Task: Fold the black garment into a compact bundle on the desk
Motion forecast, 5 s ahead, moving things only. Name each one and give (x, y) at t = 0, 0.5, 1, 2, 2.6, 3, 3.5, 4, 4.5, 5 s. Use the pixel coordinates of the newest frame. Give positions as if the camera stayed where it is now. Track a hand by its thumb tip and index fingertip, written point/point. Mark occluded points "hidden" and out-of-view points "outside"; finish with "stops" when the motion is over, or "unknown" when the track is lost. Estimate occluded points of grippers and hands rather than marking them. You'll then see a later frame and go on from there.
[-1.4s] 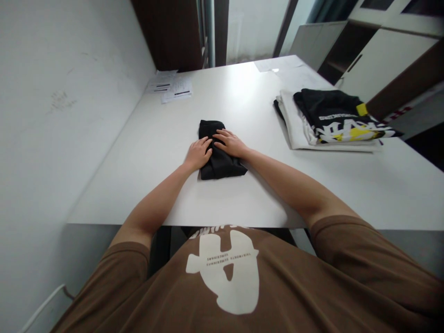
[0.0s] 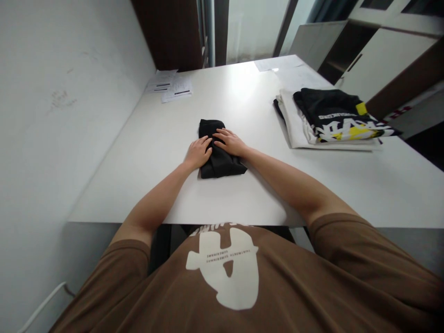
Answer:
left hand: (210, 148)/(212, 139) (210, 147)/(212, 138) (206, 144)/(206, 136) (229, 169)/(227, 168) (240, 178)/(245, 170) (238, 175)/(235, 174) (233, 176)/(231, 178) (229, 176)/(236, 175) stops
right hand: (213, 142)/(212, 134) (212, 143)/(211, 134) (212, 142)/(211, 134) (226, 132)/(224, 126) (226, 134)/(223, 129) stops

